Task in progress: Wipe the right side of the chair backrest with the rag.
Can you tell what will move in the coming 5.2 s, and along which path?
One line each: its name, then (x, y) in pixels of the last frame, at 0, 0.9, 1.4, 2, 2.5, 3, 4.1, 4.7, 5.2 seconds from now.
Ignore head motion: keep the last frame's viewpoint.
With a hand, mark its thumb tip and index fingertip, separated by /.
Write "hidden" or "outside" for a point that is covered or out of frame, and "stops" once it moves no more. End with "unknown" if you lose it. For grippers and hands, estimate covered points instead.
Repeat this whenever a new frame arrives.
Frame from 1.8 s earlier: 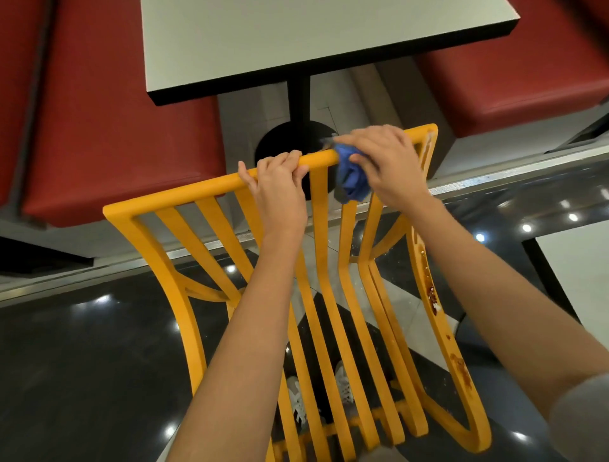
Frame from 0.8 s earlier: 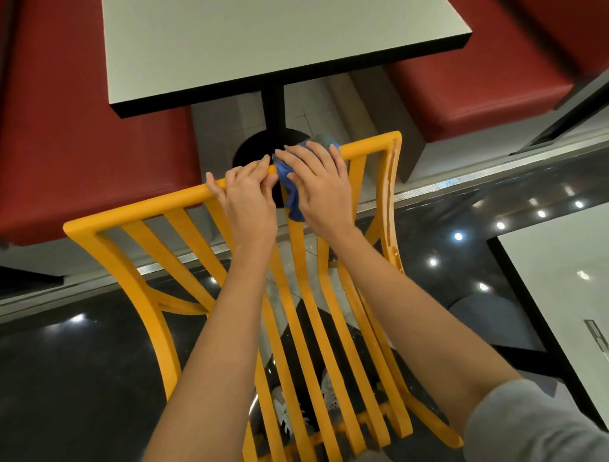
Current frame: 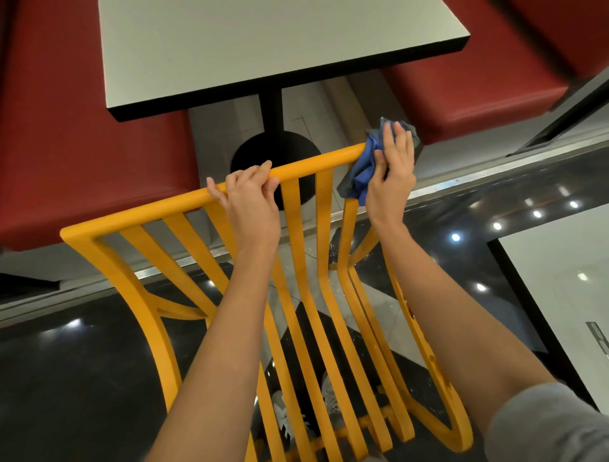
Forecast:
blue cleaning rag: (369, 162) (381, 168) (381, 166) (386, 159) (387, 164) (385, 170) (384, 182) (381, 209) (386, 171)
left hand: (271, 173)/(267, 159) (271, 173)/(267, 158) (271, 173)/(268, 160) (271, 173)/(268, 159) (271, 174)/(270, 162) (272, 173)/(271, 163) (368, 148)/(374, 132) stops
right hand: (379, 150)/(385, 127) (395, 154)/(392, 150) (396, 150)/(388, 152) (395, 142)/(396, 144) (394, 151)/(393, 147) (392, 161)/(393, 158) (394, 175)/(394, 170) (392, 199)/(390, 198) (394, 162)/(395, 159)

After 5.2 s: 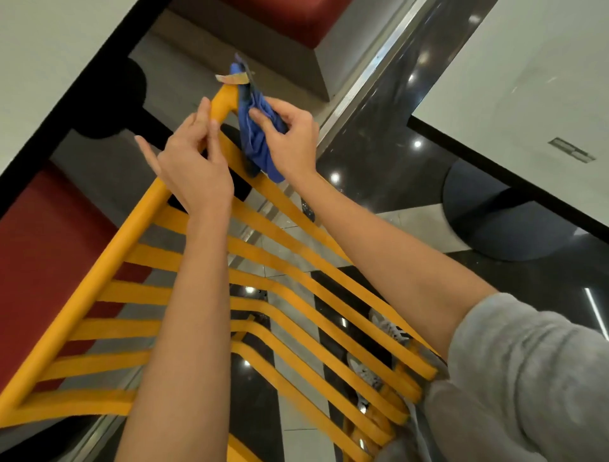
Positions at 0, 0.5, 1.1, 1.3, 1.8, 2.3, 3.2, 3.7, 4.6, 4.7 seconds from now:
blue cleaning rag: (255, 126) (333, 200) (344, 208) (301, 178) (330, 201) (351, 219) (342, 210) (341, 211) (363, 228) (362, 226)
left hand: (207, 119)/(205, 101) (211, 117)/(209, 101) (207, 118)/(206, 100) (207, 120)/(207, 103) (206, 121)/(210, 105) (205, 118)/(205, 102) (204, 118)/(205, 102) (205, 117)/(205, 101) (330, 213)/(348, 184) (333, 210)/(347, 184)
right hand: (254, 112)/(255, 106) (332, 192)/(333, 186) (342, 199)/(344, 195) (302, 162)/(302, 162) (331, 187)/(332, 189) (351, 206)/(352, 204) (351, 197)/(352, 191) (346, 193)/(346, 192) (364, 214)/(363, 215) (364, 212)/(361, 215)

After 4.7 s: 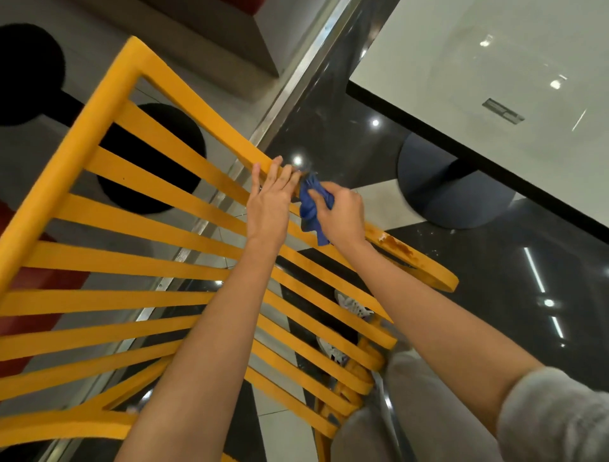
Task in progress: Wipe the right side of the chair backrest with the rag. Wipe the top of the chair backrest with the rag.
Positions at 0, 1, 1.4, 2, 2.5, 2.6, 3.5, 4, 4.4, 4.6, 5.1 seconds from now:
blue cleaning rag: (312, 205) (290, 193) (319, 208) (309, 197) (368, 231) (399, 244) (400, 245) (410, 250) (410, 262) (427, 267) (402, 253)
left hand: (281, 190)/(294, 161) (245, 163)/(252, 135) (238, 161)/(248, 138) (303, 205)/(306, 168) (364, 238)/(366, 204) (396, 258)/(394, 223) (408, 262)/(415, 243) (414, 264)/(425, 242) (409, 251)/(408, 243) (427, 254)/(416, 252) (395, 236)/(376, 218)
right hand: (313, 190)/(311, 193) (287, 175)/(288, 183) (317, 195)/(315, 199) (365, 248)/(378, 212) (414, 295)/(434, 258) (415, 298)/(435, 260) (421, 312)/(452, 275) (425, 315)/(450, 275) stops

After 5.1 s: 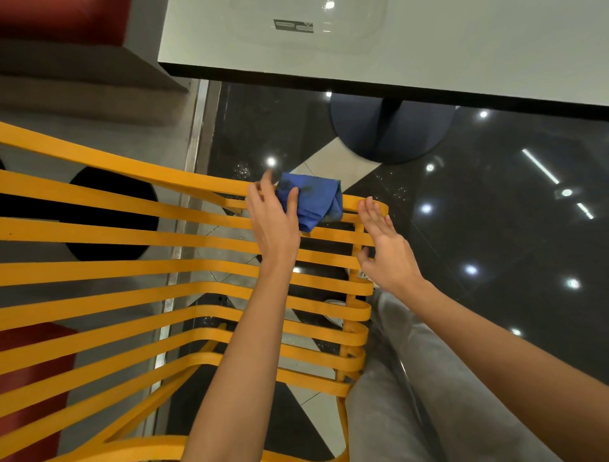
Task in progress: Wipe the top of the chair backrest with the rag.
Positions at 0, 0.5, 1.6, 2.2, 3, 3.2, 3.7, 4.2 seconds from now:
blue cleaning rag: (310, 199) (323, 194) (213, 180) (329, 199) (309, 196) (330, 198) (321, 198) (332, 199)
left hand: (293, 187)/(274, 177) (348, 204)/(330, 178) (217, 190)/(213, 162) (315, 217)/(332, 182) (319, 213)/(317, 179) (329, 215)/(334, 179) (321, 216)/(326, 179) (334, 217)/(340, 181)
right hand: (365, 246)/(365, 200) (366, 245)/(364, 199) (364, 245)/(364, 199) (361, 249)/(377, 198) (359, 240)/(371, 194) (360, 231)/(368, 194) (362, 239)/(367, 196) (366, 242)/(368, 198)

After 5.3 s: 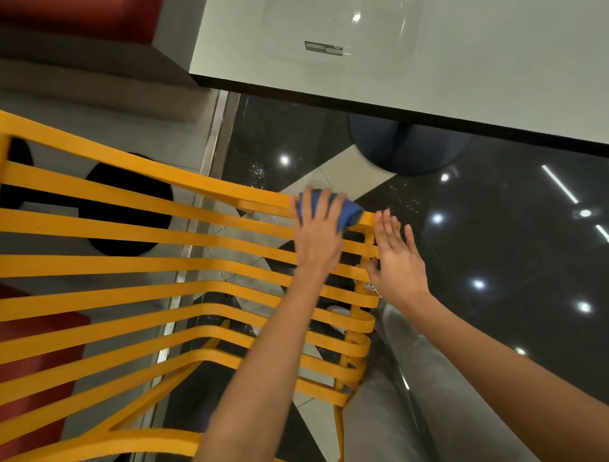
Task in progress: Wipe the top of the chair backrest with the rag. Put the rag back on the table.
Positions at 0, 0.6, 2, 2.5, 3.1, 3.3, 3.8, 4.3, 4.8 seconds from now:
blue cleaning rag: (333, 209) (272, 198) (285, 276) (258, 327) (255, 383) (251, 373) (273, 330) (317, 72) outside
left hand: (335, 226)/(338, 195) (270, 210)/(273, 179) (257, 258)/(269, 257) (203, 320)/(230, 317) (230, 389)/(221, 367) (267, 413)/(236, 373) (233, 346)/(232, 340) (242, 54)/(237, 37) outside
right hand: (373, 258)/(381, 214) (373, 256)/(382, 213) (285, 261)/(298, 252) (264, 310)/(270, 298) (272, 363)/(265, 314) (288, 384)/(267, 349) (306, 298)/(304, 292) (382, 53)/(379, 40) outside

